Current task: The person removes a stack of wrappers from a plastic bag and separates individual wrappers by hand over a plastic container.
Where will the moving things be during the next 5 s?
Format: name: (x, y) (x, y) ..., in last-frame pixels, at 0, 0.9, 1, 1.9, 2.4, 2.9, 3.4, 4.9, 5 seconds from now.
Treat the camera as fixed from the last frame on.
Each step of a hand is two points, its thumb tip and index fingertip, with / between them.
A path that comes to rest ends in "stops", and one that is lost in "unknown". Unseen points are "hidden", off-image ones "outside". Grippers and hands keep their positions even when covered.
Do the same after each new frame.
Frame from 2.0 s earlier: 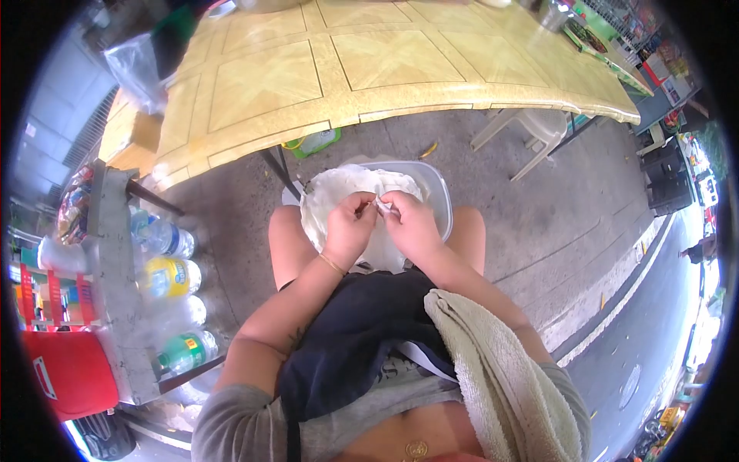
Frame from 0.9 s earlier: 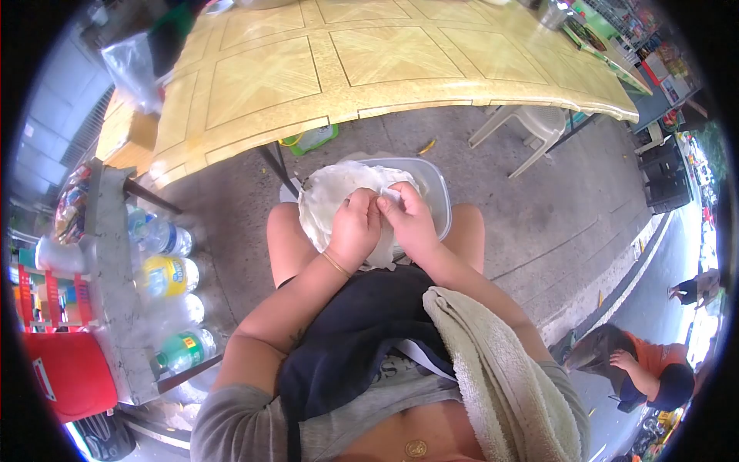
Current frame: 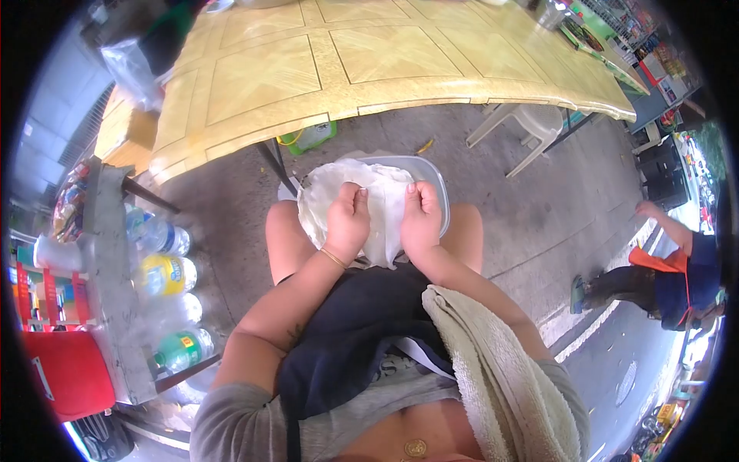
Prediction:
thin round white wrapper: (390, 217) (395, 211) (396, 207) (388, 220) (395, 216) (415, 195) (413, 171) hidden hidden
thin round white wrapper: (374, 217) (376, 222) (377, 219) (365, 219) (359, 220) (354, 208) (358, 206) (304, 186) (309, 190)
left hand: (364, 191)/(360, 195) (393, 207)/(374, 209) (386, 202)/(368, 205) (357, 197)/(350, 193) (343, 202)/(338, 194) (335, 194)/(327, 193) (343, 194)/(333, 206) (286, 180)/(284, 161) (293, 178)/(292, 159)
right hand: (411, 187)/(407, 194) (411, 187)/(411, 187) (409, 187)/(411, 184) (404, 190)/(408, 183) (419, 194)/(412, 181) (433, 181)/(438, 180) (401, 186)/(406, 182) (387, 203)/(391, 193) (389, 199)/(393, 191)

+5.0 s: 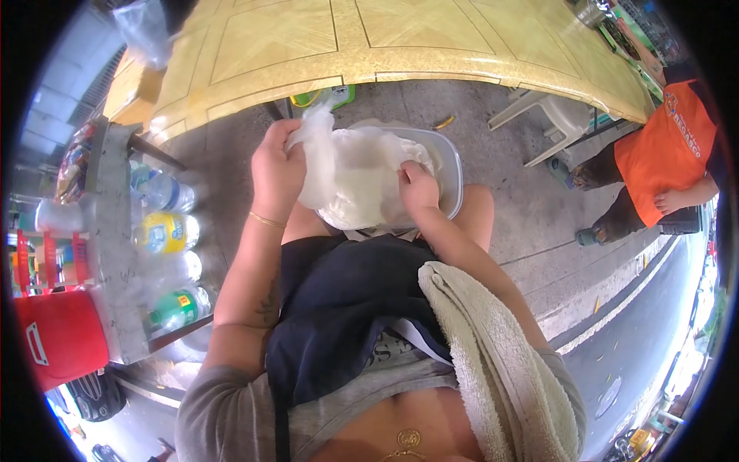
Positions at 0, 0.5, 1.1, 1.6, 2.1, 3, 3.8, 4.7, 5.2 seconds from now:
thin stack of round white wrappers: hidden hidden hidden hidden (388, 155) (337, 179) (339, 164) (388, 194) (388, 189)
thin round white wrapper: (316, 156) (380, 175) (417, 171) (417, 171) (417, 171) (417, 171) (417, 171) hidden hidden
left hand: (298, 143)/(298, 123) (345, 176)/(337, 160) (334, 178)/(321, 167) (342, 169)/(340, 157) (346, 149)/(346, 145) (307, 165)/(306, 164) (332, 169)/(333, 166) (336, 180)/(338, 173) (389, 195)/(389, 172)
right hand: (401, 173)/(406, 165) (410, 171)/(405, 164) (377, 212)/(380, 190) (382, 206)/(386, 197) (401, 179)/(397, 177) (353, 205)/(357, 188) (332, 199)/(342, 192) (406, 193)/(403, 179) (409, 180)/(404, 172)

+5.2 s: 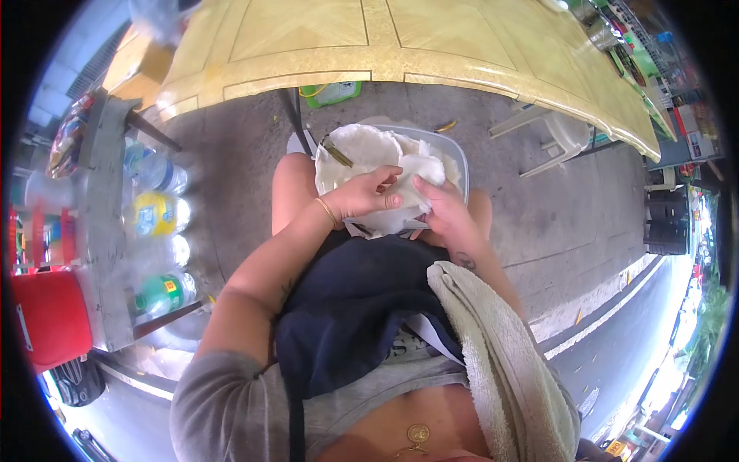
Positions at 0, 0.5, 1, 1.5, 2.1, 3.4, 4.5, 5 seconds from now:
thin stack of round white wrappers: (398, 191) (386, 177) (374, 177) (372, 169) (387, 164) (375, 161) (379, 159) (392, 167)
thin round white wrapper: hidden (415, 184) (429, 180) (426, 197) hidden hidden hidden hidden
left hand: (401, 197)/(400, 173) (373, 150)/(381, 161) (353, 168)/(349, 161) (341, 165)/(342, 156) (364, 153)/(348, 129) (376, 163)/(380, 171) (377, 166)/(376, 172) (393, 182)/(397, 185)
right hand: (419, 183)/(413, 174) (413, 190)/(413, 177) (450, 200)/(460, 172) (408, 176)/(414, 154) (403, 165)/(402, 145) (369, 196)/(384, 150) (391, 168)/(396, 180) (400, 160)/(408, 164)

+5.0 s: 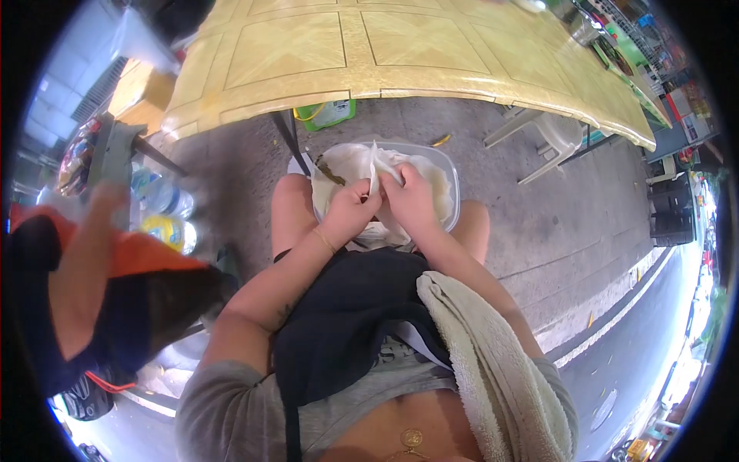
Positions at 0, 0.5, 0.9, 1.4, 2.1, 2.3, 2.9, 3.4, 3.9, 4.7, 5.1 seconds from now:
thin stack of round white wrappers: (379, 179) (370, 178) (371, 173) (370, 182) (371, 178) (365, 180) (358, 182) (346, 182) (324, 192) (360, 164) (386, 165)
thin round white wrapper: hidden hidden (386, 185) (396, 181) (410, 182) (409, 183) (424, 181) (437, 174) (451, 134) (416, 205) (416, 205)
left hand: (381, 194)/(385, 197) (369, 178)/(367, 175) (368, 181)/(364, 180) (359, 175)/(364, 168) (346, 171)/(351, 165) (341, 175)/(345, 168) (327, 171)/(332, 170) (306, 172)/(308, 174) (291, 186)/(290, 190) (319, 155)/(327, 149) (361, 173)/(360, 157)
right hand: (386, 172)/(394, 175) (382, 181)/(391, 187) (396, 166)/(394, 167) (406, 170)/(402, 168) (426, 173)/(430, 175) (423, 174)/(429, 173) (448, 173)/(456, 174) (472, 165)/(478, 165) (463, 143)/(461, 135) (413, 170)/(414, 154) (414, 166)/(411, 154)

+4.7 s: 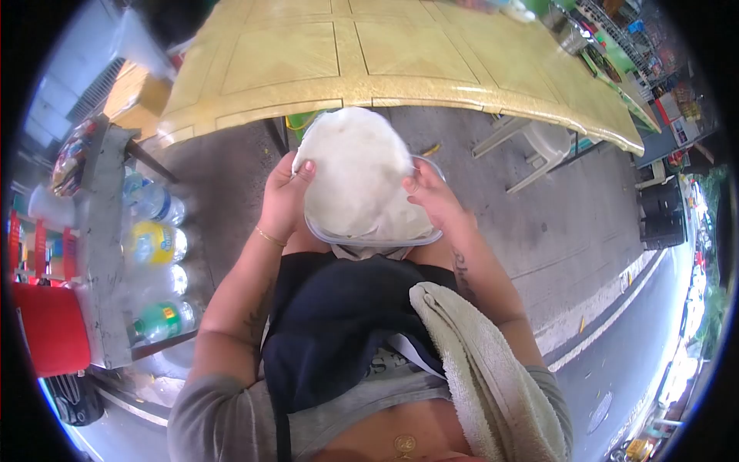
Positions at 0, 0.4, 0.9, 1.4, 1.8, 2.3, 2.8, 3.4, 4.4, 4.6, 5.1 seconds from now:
thin stack of round white wrappers: (351, 171) (376, 172) (379, 181) (358, 192) (360, 195) (364, 196) (362, 191) (363, 186) (378, 182) (382, 175) (356, 198)
left hand: (311, 162)/(320, 156) (352, 180)/(352, 164) (350, 183)/(342, 158) (368, 207)/(355, 200) (355, 199)/(360, 202) (369, 212)/(369, 202) (362, 207)/(357, 207) (359, 207)/(357, 198) (373, 220)/(365, 203) (367, 206)/(360, 203) (351, 192)/(352, 198)
right hand: (403, 178)/(403, 162) (403, 174)/(401, 162) (413, 182)/(412, 174) (383, 186)/(367, 183) (361, 210)/(369, 190) (379, 191)/(374, 199) (379, 190)/(374, 196) (368, 199)/(360, 201) (396, 180)/(385, 184) (397, 176)/(388, 177) (356, 213)/(363, 206)

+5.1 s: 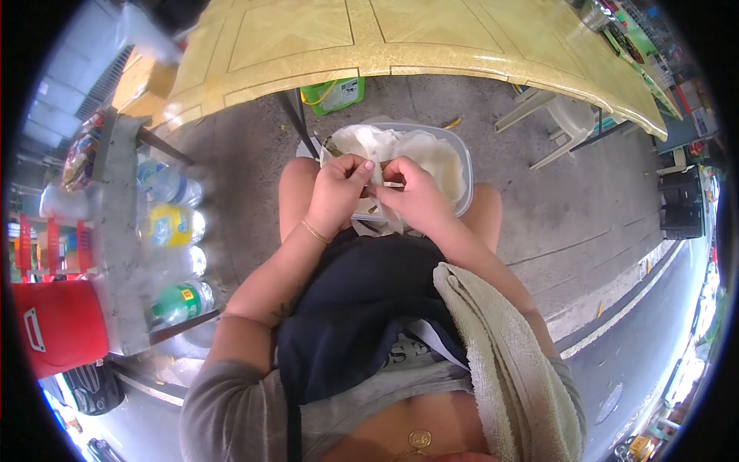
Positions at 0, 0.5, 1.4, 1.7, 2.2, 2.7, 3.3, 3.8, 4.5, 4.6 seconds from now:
thin stack of round white wrappers: (376, 171) (381, 177) (384, 176) stops
left hand: (370, 165)/(373, 171) (375, 170)/(377, 177) (370, 162)/(374, 173) (379, 166)/(377, 176) (378, 168)/(372, 170) (384, 174)/(373, 186) (379, 157)/(372, 153) (386, 167)/(378, 173) (373, 147)/(373, 151) (363, 141)/(373, 149)
right hand: (376, 187)/(384, 179) (389, 170)/(386, 174) (396, 166)/(393, 169) (392, 166)/(394, 171) (393, 167)/(399, 173) (393, 161)/(398, 161) (392, 168)/(397, 169) (398, 150)/(404, 155) (403, 156)/(404, 159) (422, 150)/(416, 153)

